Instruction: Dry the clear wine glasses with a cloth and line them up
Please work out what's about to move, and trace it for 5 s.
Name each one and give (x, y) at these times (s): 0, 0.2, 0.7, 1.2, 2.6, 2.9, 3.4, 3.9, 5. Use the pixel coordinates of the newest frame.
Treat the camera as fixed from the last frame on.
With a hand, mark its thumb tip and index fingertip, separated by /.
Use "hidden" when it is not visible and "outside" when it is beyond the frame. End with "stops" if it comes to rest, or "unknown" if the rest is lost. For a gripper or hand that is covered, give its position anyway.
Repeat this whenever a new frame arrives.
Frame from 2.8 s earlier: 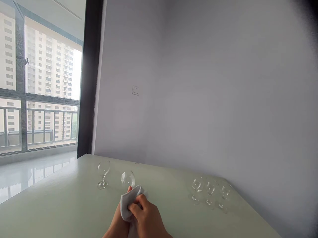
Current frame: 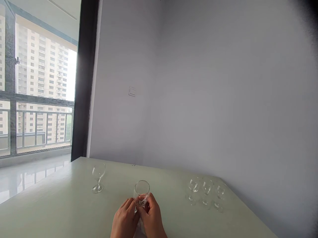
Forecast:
light grey cloth: (140, 230) (140, 230) (140, 230) (140, 230) (140, 230) (140, 230) (140, 230) (138, 215) (134, 201)
clear wine glass: (142, 194) (160, 184) (180, 186) (179, 184) stops
clear wine glass: (98, 177) (98, 177) (98, 177) (98, 177) (98, 175) (106, 175) (123, 186) (124, 188) (128, 192)
left hand: (137, 208)/(142, 198) (139, 221)/(143, 214) (139, 230)/(145, 228) (140, 230)/(145, 229) (103, 174)/(100, 174) (110, 173)/(111, 175) (127, 189)/(124, 188) (129, 192)/(126, 190) (130, 194)/(132, 191)
right hand: (139, 204)/(138, 200) (156, 190)/(156, 188) (178, 190)/(180, 190) (177, 191)/(178, 187) (169, 196)/(167, 196) (169, 197)/(167, 197) (144, 201)/(146, 216) (147, 197)/(147, 206) (135, 205)/(132, 190)

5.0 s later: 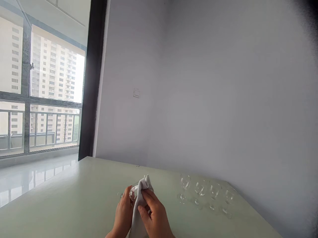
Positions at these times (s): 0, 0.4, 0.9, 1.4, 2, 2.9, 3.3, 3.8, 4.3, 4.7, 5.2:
light grey cloth: (141, 202) (144, 209) (146, 212) (155, 205) (151, 216) (159, 210) (155, 213) (156, 212) (162, 209) (168, 210) (177, 198)
clear wine glass: (133, 192) (138, 199) (143, 192) (145, 198) (144, 205) (148, 206) (148, 200) (148, 199) (150, 206) (157, 216) (152, 205)
left hand: (135, 194)/(137, 192) (134, 205)/(141, 196) (131, 195)/(142, 189) (140, 198)/(144, 196) (141, 207)/(144, 204) (146, 210)/(146, 207) (140, 199)/(143, 203) (141, 198)/(147, 197) (150, 209)/(148, 210) (154, 225)/(155, 232) (147, 212)/(151, 219)
right hand: (141, 206)/(137, 191) (139, 206)/(139, 208) (155, 190)/(153, 198) (153, 216)/(149, 211) (151, 215)/(149, 211) (157, 217)/(157, 215) (155, 205)/(152, 203) (155, 205)/(154, 207) (164, 224)/(160, 222) (179, 225)/(178, 234) (180, 183)/(181, 192)

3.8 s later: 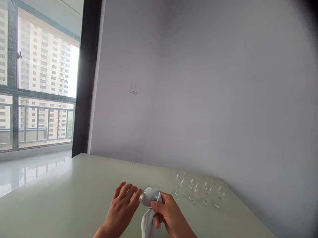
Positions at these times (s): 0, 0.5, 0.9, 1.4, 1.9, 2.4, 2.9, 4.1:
light grey cloth: (151, 209) (157, 205) (165, 206) (172, 195) (159, 216) (164, 208) (152, 213) (152, 203)
clear wine glass: (143, 196) (145, 202) (151, 213) (147, 202) (149, 229) (150, 207) (145, 196) (139, 192)
left hand: (136, 195)/(142, 194) (144, 206)/(142, 207) (148, 222)/(150, 228) (141, 209)/(146, 215) outside (148, 212)/(145, 217) (139, 199)/(142, 192) (147, 197)/(147, 206)
right hand: (150, 202)/(148, 203) (159, 220)/(154, 219) (174, 221)/(172, 230) (175, 180)/(176, 189) (167, 224)/(159, 235) (164, 197)/(161, 200) (161, 191)/(153, 203) (144, 209)/(144, 210)

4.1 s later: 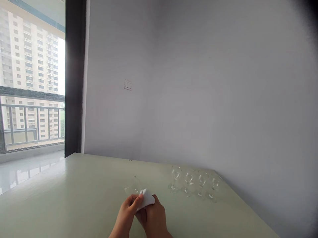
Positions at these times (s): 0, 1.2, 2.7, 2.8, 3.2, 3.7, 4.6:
light grey cloth: (146, 200) hidden hidden hidden (121, 230) stops
clear wine glass: (134, 189) (123, 185) (118, 191) (116, 190) (120, 192) (132, 195) (220, 201)
left hand: (143, 193)/(143, 202) (135, 188)/(134, 191) (135, 190)/(131, 192) (131, 187)/(127, 190) (133, 188)/(128, 189) (143, 198)/(142, 196) (145, 218)/(150, 202)

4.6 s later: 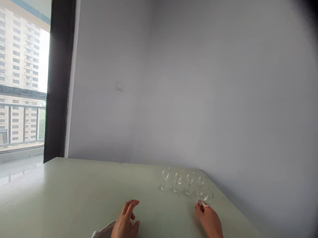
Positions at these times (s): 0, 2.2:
light grey cloth: (107, 232) (121, 224)
clear wine glass: (205, 198) (213, 191)
left hand: (134, 223)/(139, 205) (128, 202)/(126, 206)

